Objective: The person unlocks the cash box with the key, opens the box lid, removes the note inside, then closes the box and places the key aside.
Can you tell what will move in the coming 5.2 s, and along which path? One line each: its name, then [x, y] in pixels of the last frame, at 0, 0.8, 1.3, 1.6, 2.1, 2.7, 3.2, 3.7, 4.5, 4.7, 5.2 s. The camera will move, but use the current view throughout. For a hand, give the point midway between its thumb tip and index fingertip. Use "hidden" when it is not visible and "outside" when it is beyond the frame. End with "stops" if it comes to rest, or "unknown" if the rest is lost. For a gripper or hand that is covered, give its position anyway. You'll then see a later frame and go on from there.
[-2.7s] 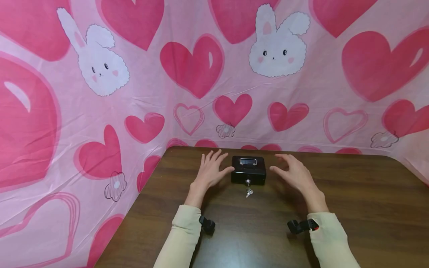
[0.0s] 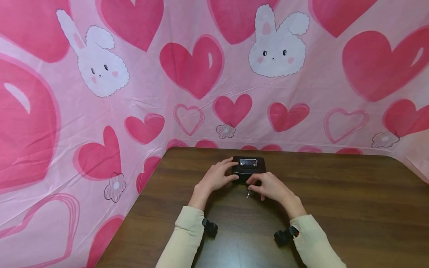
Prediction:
right hand: [248, 189] [251, 190] [252, 191] [252, 192] [256, 182] [265, 171] [265, 173] [265, 174] [266, 172] [266, 171] [267, 164]

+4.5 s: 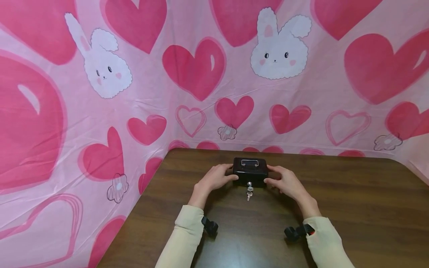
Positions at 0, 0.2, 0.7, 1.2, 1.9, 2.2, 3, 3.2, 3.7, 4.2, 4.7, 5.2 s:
left hand: [237, 172] [237, 170] [237, 161] [237, 155] [238, 153] [238, 153] [235, 162] unknown
right hand: [267, 174] [267, 173] [268, 166] [268, 156] [268, 154] [267, 154] [266, 165] [265, 168] [264, 174] stops

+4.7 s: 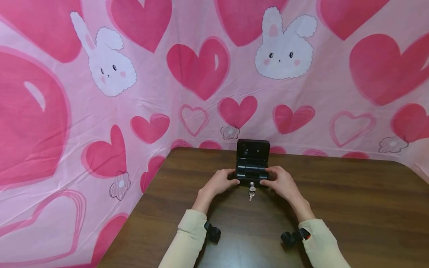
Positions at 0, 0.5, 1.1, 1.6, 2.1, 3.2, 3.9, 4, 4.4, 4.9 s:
black plastic coin tray: [252, 173] [252, 171] [253, 170] [253, 170] [253, 170] [270, 165] [282, 167] [285, 167] stops
right hand: [264, 176] [265, 174] [264, 174] [264, 173] [262, 174] [280, 170] [293, 173] [296, 174] stops

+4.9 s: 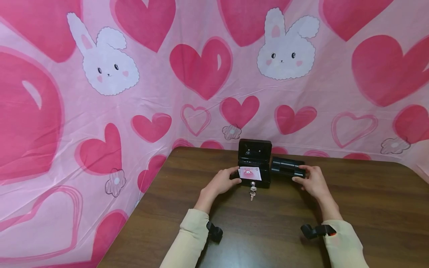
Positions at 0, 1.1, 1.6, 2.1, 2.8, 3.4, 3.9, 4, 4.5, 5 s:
right hand: [298, 175] [298, 174] [298, 170] [289, 168] [278, 169] [270, 170] [264, 172] [264, 172] [261, 173] [257, 173]

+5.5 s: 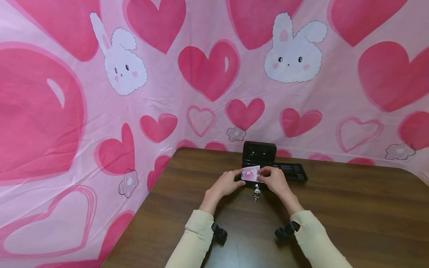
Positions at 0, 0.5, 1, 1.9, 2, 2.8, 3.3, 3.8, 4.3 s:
folded pink banknote: [251, 173] [252, 172] [257, 168] [266, 165] [267, 165] [277, 166] [282, 172] [286, 177] [288, 185]
right hand: [259, 176] [261, 174] [267, 170] [276, 167] [277, 166] [289, 166] [294, 172] [298, 177] [299, 186]

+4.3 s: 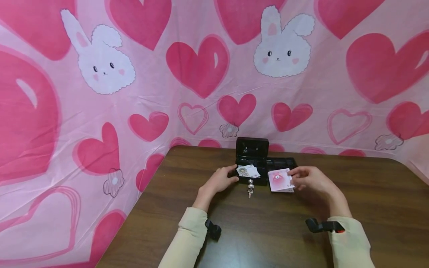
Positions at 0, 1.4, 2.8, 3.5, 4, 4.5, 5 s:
folded pink banknote: [281, 179] [280, 186] [275, 187] stops
right hand: [291, 179] [290, 181] [268, 168] [258, 167] [256, 168] [255, 172] [252, 171]

